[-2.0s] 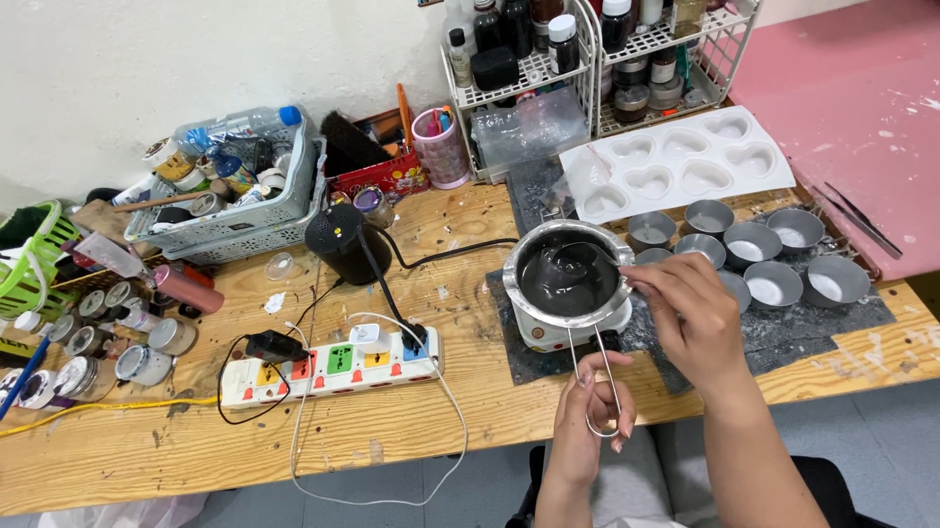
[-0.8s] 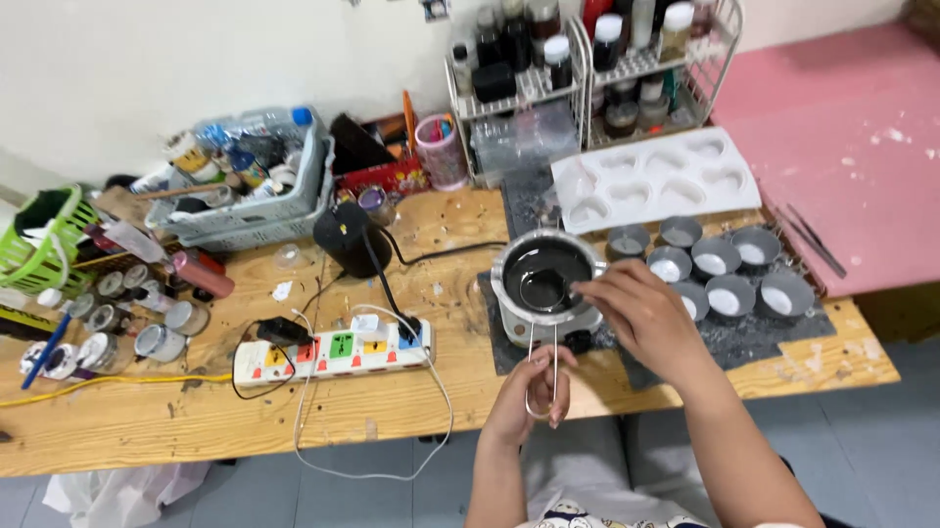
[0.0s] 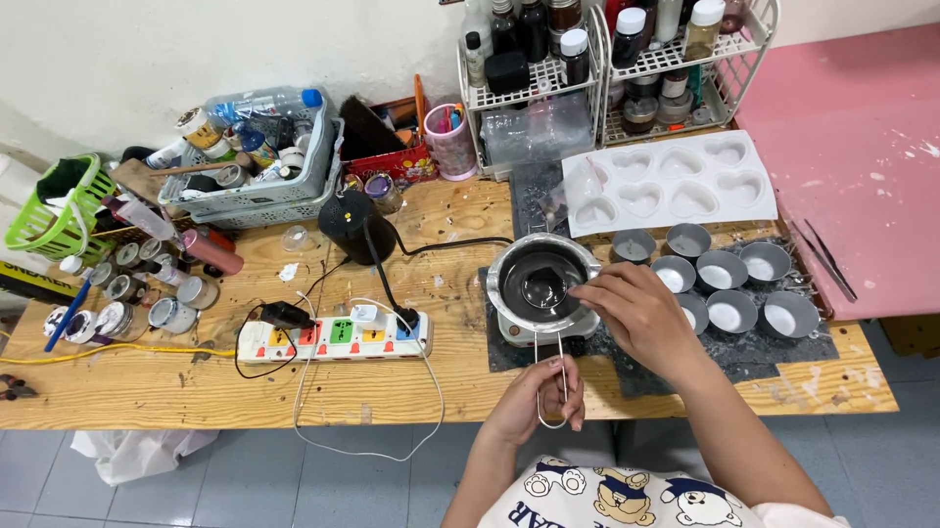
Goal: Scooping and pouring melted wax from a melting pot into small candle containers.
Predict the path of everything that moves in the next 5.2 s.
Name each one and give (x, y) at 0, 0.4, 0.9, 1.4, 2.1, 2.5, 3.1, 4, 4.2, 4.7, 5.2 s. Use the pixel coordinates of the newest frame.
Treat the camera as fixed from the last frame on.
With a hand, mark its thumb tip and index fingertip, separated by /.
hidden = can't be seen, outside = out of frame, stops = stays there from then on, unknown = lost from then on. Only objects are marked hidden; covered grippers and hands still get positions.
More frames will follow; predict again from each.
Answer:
metal spoon: (567, 293) (580, 275) (579, 289) (563, 301) (532, 293) (557, 291) (552, 286) (576, 303) (572, 293) (551, 295) (556, 293)
small metal candle cup: (542, 287) (545, 287) (544, 298) (539, 298) (530, 300) (540, 300) (538, 298) (546, 307) (544, 302) stops
right hand: (596, 308)/(578, 288) (596, 281)/(592, 275) (612, 283)/(601, 280) (593, 318)/(578, 300) (553, 312)/(537, 302) (582, 304)/(569, 292) (576, 313)/(558, 299) (606, 337)/(593, 321) (607, 335)/(590, 314) (578, 323)/(557, 307) (583, 323)/(567, 305)

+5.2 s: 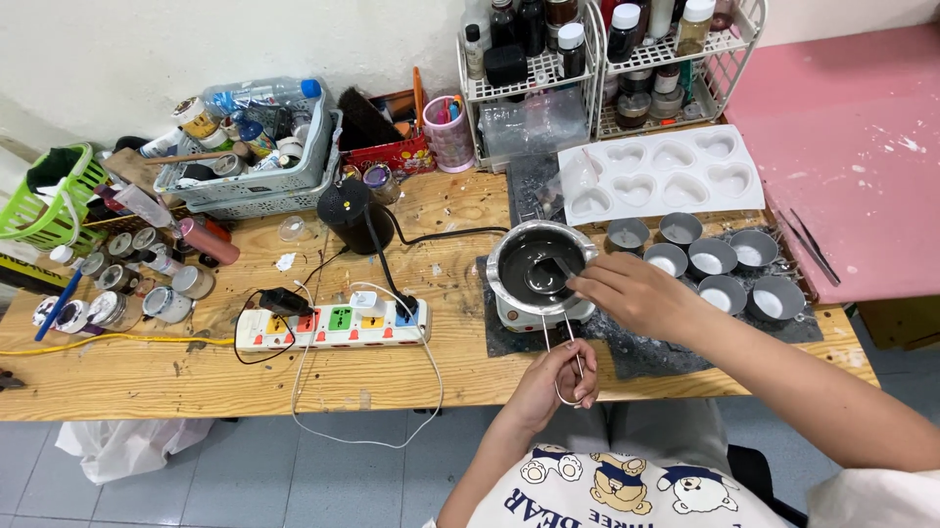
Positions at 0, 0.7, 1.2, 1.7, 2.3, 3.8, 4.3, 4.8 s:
metal spoon: (564, 270) (557, 270) (567, 272) (565, 269) (583, 250) (580, 289) (595, 251) (591, 254)
right hand: (590, 299)/(575, 281) (585, 291)/(566, 280) (587, 294)/(577, 281) (588, 297)/(575, 283) (589, 251)/(587, 249) (618, 298)/(612, 295) (631, 280)/(625, 273) (600, 261)/(598, 231)

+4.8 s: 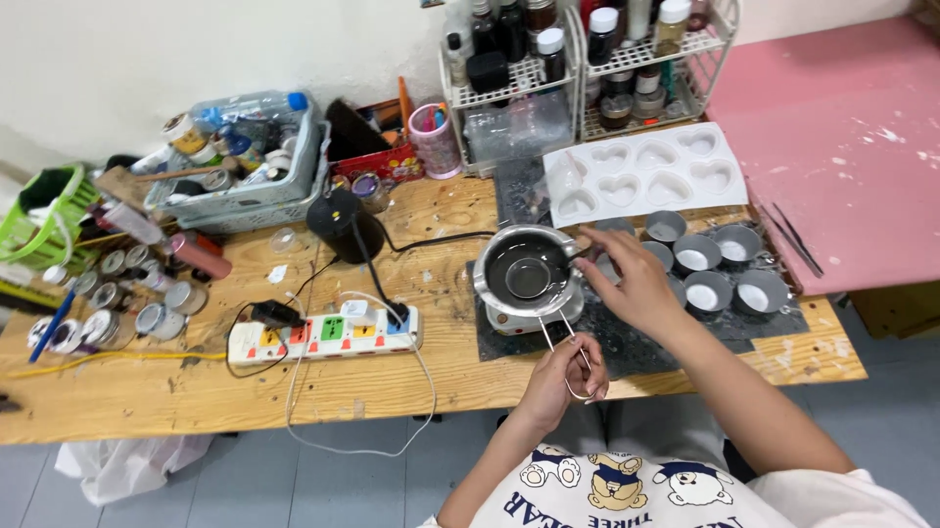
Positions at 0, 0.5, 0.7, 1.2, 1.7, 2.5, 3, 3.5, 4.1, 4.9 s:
black tweezers: (793, 241) (793, 241) (793, 241) (835, 232) (600, 257) (560, 254) (588, 269) (605, 274) stops
small metal candle cup: (527, 277) (527, 277) (527, 277) (527, 277) (527, 277) (540, 272) (552, 277) (563, 279) stops
right hand: (583, 263)/(581, 233) (785, 261)/(787, 253) (806, 247)/(829, 233) (812, 243)/(824, 242) (618, 268)/(611, 247) (577, 264)/(579, 260) (617, 286)/(607, 273) (625, 293)/(619, 278) stops

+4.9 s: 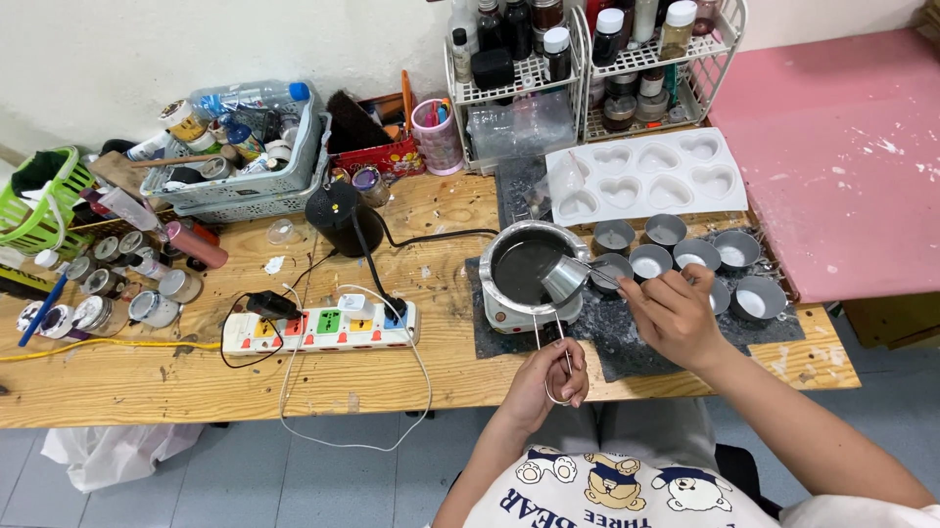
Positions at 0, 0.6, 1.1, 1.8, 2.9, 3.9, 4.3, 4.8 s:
black tweezers: (605, 276) (589, 219) (637, 194) (589, 282) (609, 226) (725, 260) (732, 217) (730, 196)
small metal candle cup: (564, 279) (558, 221) (608, 215) (549, 281) (571, 238) (620, 308) stops
small metal candle cup: (664, 230) (664, 230) (664, 230) (664, 230) (664, 230) (664, 230) (667, 226) (672, 203)
right hand: (627, 292)/(618, 280) (606, 217)/(620, 220) (656, 196)/(671, 201) (611, 304)/(603, 286) (622, 234)/(624, 231) (706, 267)/(708, 252) (722, 212)/(730, 208) (723, 193)/(721, 183)

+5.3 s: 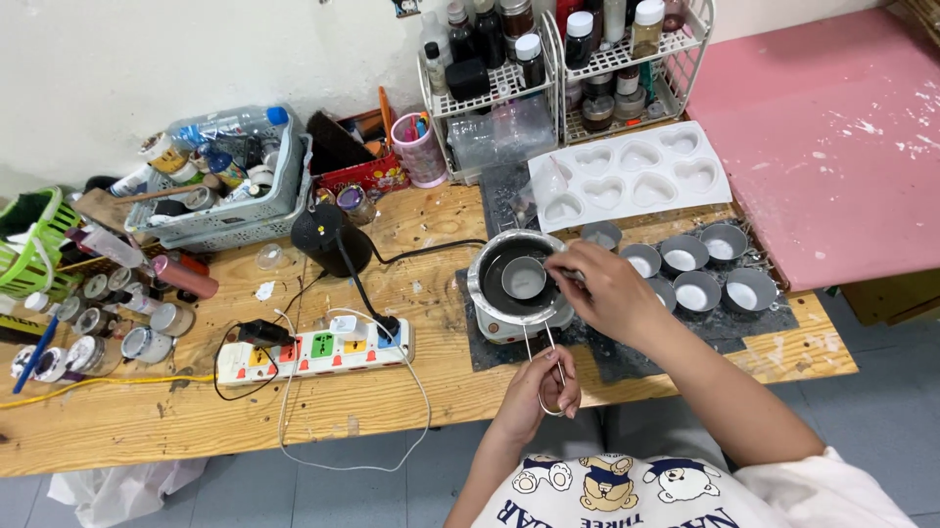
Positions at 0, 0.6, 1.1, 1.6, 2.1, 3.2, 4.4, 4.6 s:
metal spoon: (567, 272) (567, 272) (567, 272) (567, 272) (567, 272) (567, 272) (556, 234) (549, 237)
black tweezers: (566, 271) (836, 219) (783, 233) stops
right hand: (557, 277)/(552, 261) (838, 235)/(851, 234) (806, 239)/(802, 245) (834, 254)/(832, 248) (678, 329)/(687, 306) (650, 315)/(649, 293) (590, 221)/(582, 214) (569, 238)/(560, 228)

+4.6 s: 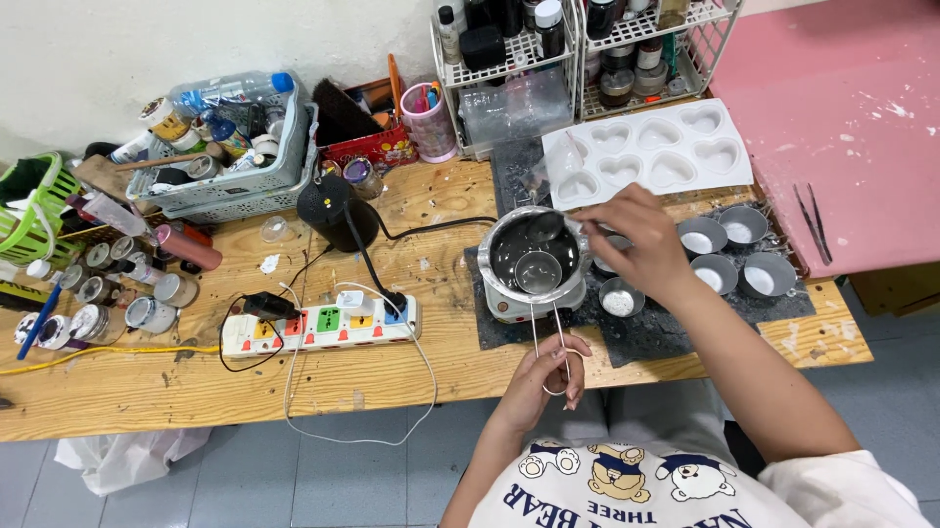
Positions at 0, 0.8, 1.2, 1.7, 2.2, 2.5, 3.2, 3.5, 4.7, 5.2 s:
metal spoon: (567, 221) (572, 248) (572, 244) (571, 269) (575, 259) (569, 255) (575, 269) (570, 263) (569, 244) (572, 276)
small metal candle cup: (538, 271) (541, 273) (541, 252) (516, 244) (524, 248) (523, 248) (518, 259) (517, 252) (531, 260) (529, 257)
right hand: (589, 223)/(579, 213) (604, 251)/(595, 238) (599, 262)/(591, 245) (584, 278)/(581, 264) (607, 241)/(598, 242) (613, 230)/(604, 230) (590, 259)/(587, 249) (605, 239)/(593, 243) (603, 270)/(593, 250) (588, 267)/(585, 259)

